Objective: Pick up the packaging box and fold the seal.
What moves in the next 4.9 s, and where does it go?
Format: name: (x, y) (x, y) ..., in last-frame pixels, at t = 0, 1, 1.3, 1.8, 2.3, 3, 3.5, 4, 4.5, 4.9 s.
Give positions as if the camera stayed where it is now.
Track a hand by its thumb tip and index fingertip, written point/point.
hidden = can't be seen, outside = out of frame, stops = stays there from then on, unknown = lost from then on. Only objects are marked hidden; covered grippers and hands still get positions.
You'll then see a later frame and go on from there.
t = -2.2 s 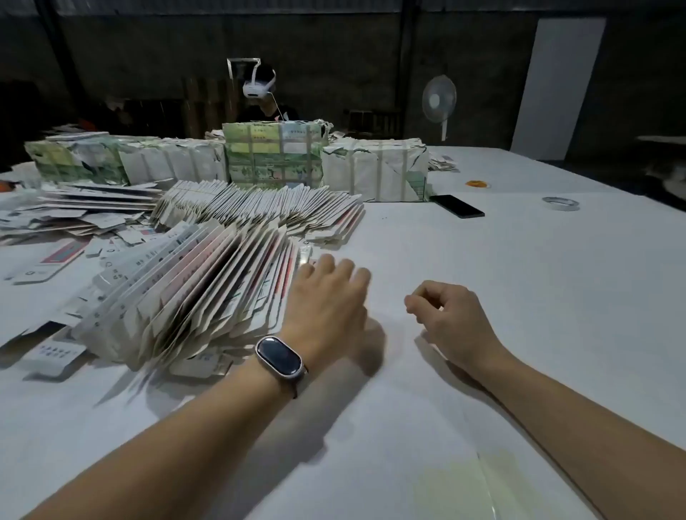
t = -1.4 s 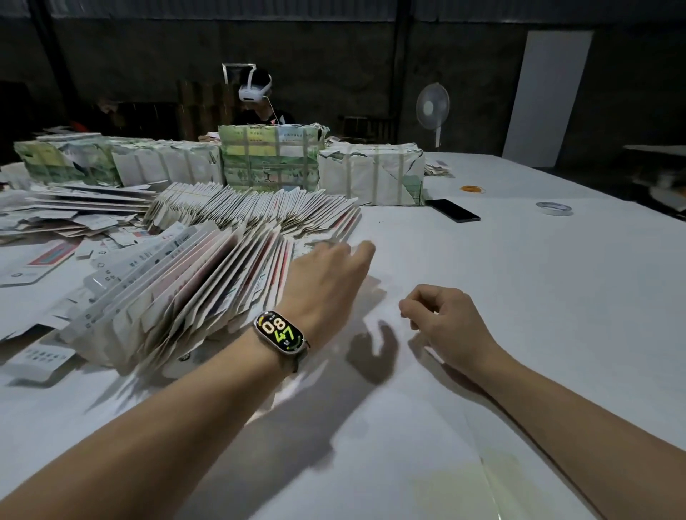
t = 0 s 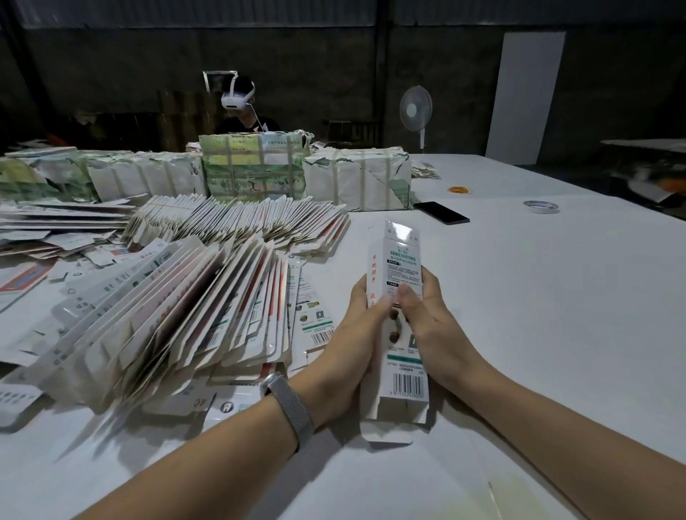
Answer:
white and red toothbrush box: (394, 327) (428, 361) (421, 367) (421, 366) (411, 381) (422, 391) (420, 392) (423, 400) stops
left hand: (391, 289)/(397, 271) (409, 301)/(408, 283) (404, 296)/(405, 300) (399, 299)/(415, 300) (379, 290)/(384, 276) (393, 299)/(393, 289) (393, 299)/(391, 288) (410, 306)/(407, 297) (406, 308)/(406, 299) (411, 313)/(408, 287)
right hand: (403, 286)/(399, 261) (403, 287)/(401, 272) (401, 295)/(405, 272) (408, 282)/(422, 258) (395, 292)/(397, 274) (405, 298)/(417, 261) (403, 289)/(398, 284) (410, 293)/(408, 302) (406, 294)/(406, 305) (415, 289)/(408, 297)

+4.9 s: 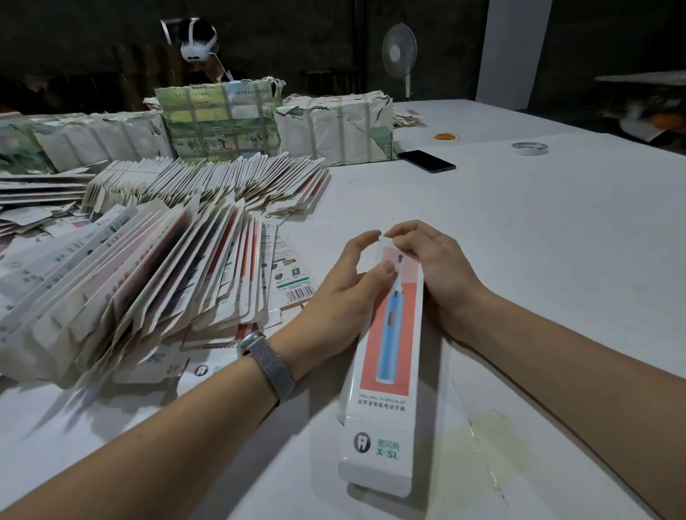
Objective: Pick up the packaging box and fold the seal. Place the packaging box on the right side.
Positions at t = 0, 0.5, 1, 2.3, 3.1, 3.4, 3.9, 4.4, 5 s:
white and red toothbrush box: (388, 345) (380, 337) (380, 337) outside outside hidden hidden hidden hidden
white and red toothbrush box: (286, 274) (286, 274) (286, 274) (286, 274) (286, 274) (258, 271) (266, 277) (385, 294) (338, 291)
left hand: (390, 261)/(386, 234) (374, 250)/(372, 235) (372, 248)/(368, 238) (374, 266)/(383, 238) (357, 259)/(373, 257) (320, 270)/(309, 256) (301, 233)/(310, 209) (349, 254)/(352, 237) (331, 221)/(390, 240)
right hand: (394, 236)/(386, 245) (385, 237)/(384, 233) (385, 236)/(398, 247) outside (354, 259)/(345, 258) (354, 249)/(339, 244) (368, 245)/(354, 240) (386, 236)/(377, 224) (354, 248)/(357, 215)

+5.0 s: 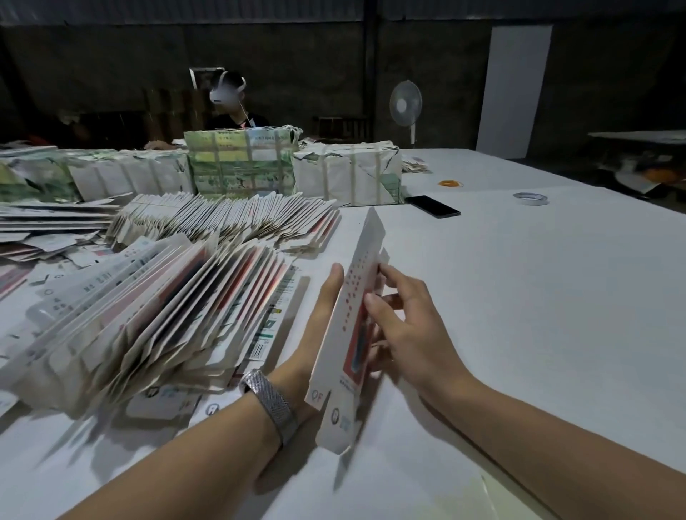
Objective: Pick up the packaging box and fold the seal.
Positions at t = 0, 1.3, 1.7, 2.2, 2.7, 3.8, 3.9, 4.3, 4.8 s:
white and red toothbrush box: (352, 332) (391, 353) (391, 355) (391, 370) (393, 376) (389, 384) (392, 388) (395, 398) (396, 399)
left hand: (348, 266)/(402, 286) (382, 289)/(393, 278) (381, 285)/(395, 273) (360, 290)/(369, 277) (376, 290)/(382, 280) (373, 292)/(377, 285) (378, 295)/(380, 285) (387, 297)/(391, 290) (388, 299)/(383, 277)
right hand: (368, 291)/(372, 260) (393, 271)/(387, 244) (393, 272)/(379, 251) (377, 281)/(374, 272) (387, 283)/(392, 275) (385, 287)/(378, 284) (385, 282)/(383, 288) (389, 285)/(386, 293) (394, 285)/(390, 298)

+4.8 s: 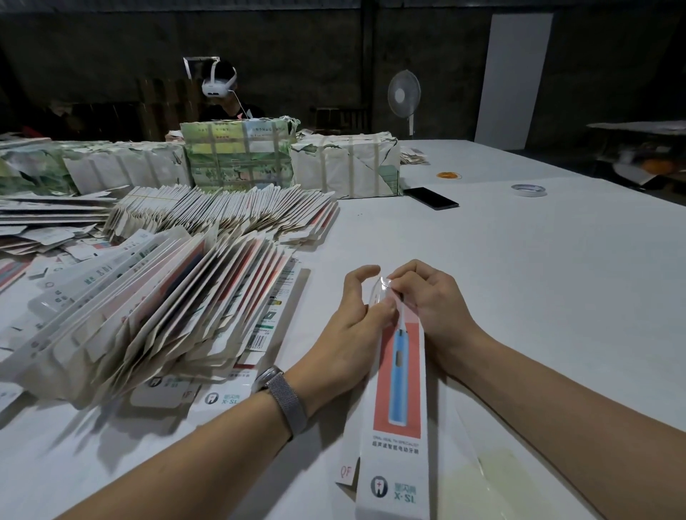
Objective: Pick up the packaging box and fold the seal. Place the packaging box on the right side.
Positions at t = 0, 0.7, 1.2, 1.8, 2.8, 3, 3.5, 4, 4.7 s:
white and red toothbrush box: (396, 388) (395, 392) (386, 388) (389, 365) (404, 341) (401, 332) (613, 311) outside outside
left hand: (387, 290)/(382, 269) (392, 302)/(389, 268) (386, 299)/(389, 273) (368, 287)/(364, 272) (367, 279)/(352, 257) (362, 274)/(349, 260) (367, 284)/(373, 268) (378, 300)/(392, 292) (350, 302)/(356, 290)
right hand: (393, 277)/(389, 289) (399, 276)/(392, 284) (401, 274)/(391, 283) (384, 278)/(390, 274) (386, 269)/(393, 254) (361, 319)/(367, 270) (575, 291)/(588, 291) (675, 281)/(670, 265) (388, 289)/(369, 285)

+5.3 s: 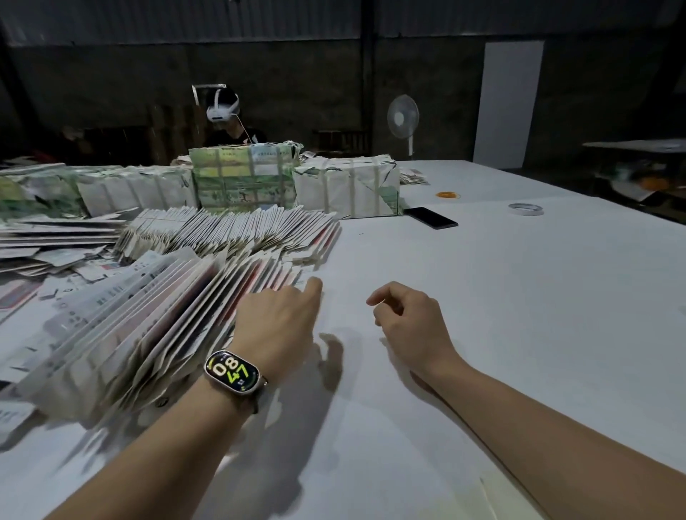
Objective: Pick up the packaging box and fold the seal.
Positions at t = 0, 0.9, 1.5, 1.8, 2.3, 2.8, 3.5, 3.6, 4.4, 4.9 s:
white and red toothbrush box: (313, 334) (370, 336) (367, 337) (370, 337) (378, 346) (369, 361) (374, 376) (378, 375) (374, 374) (381, 373)
left hand: (300, 304)/(309, 286) (361, 294)/(350, 285) (361, 286)/(351, 282) (356, 289)/(360, 285) (364, 287)/(376, 306) (348, 293)/(351, 268) (352, 303)/(358, 284) (354, 303)/(358, 284) stops
right hand: (383, 310)/(369, 309) (371, 291)/(376, 259) (363, 286)/(378, 248) (371, 282)/(369, 254) (387, 272)/(381, 254) (374, 282)/(366, 266) (376, 292)/(371, 289) (376, 289)/(376, 285) (380, 290)/(375, 283) (383, 286)/(367, 284)

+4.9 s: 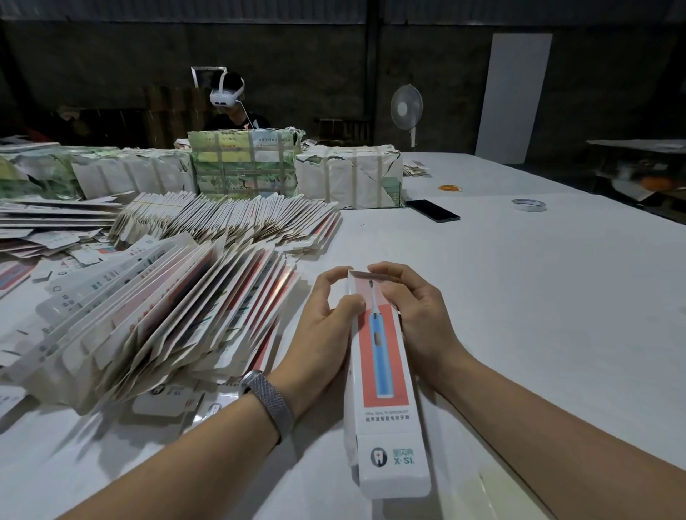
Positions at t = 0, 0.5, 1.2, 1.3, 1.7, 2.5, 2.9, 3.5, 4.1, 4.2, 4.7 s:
white and red toothbrush box: (382, 367) (380, 386) (379, 389) (376, 392) (378, 389) (380, 395) (363, 394) (374, 376) (381, 369) (377, 372) (407, 348)
left hand: (360, 297)/(358, 274) (373, 305)/(372, 288) (381, 308)/(375, 287) (381, 313)/(375, 285) (378, 313)/(378, 284) (379, 315)/(379, 282) (368, 312)/(377, 288) (357, 299)/(358, 274) (360, 294)/(359, 271) (361, 295)/(359, 270) (356, 282)/(356, 288)
right hand: (385, 279)/(370, 276) (382, 288)/(382, 291) (381, 281)/(374, 297) (378, 284)/(375, 299) (384, 281)/(381, 301) (386, 281)/(378, 299) (383, 270)/(376, 299) (376, 281)/(377, 279) (379, 279)/(381, 278) (378, 280)/(381, 283) (357, 312)/(365, 265)

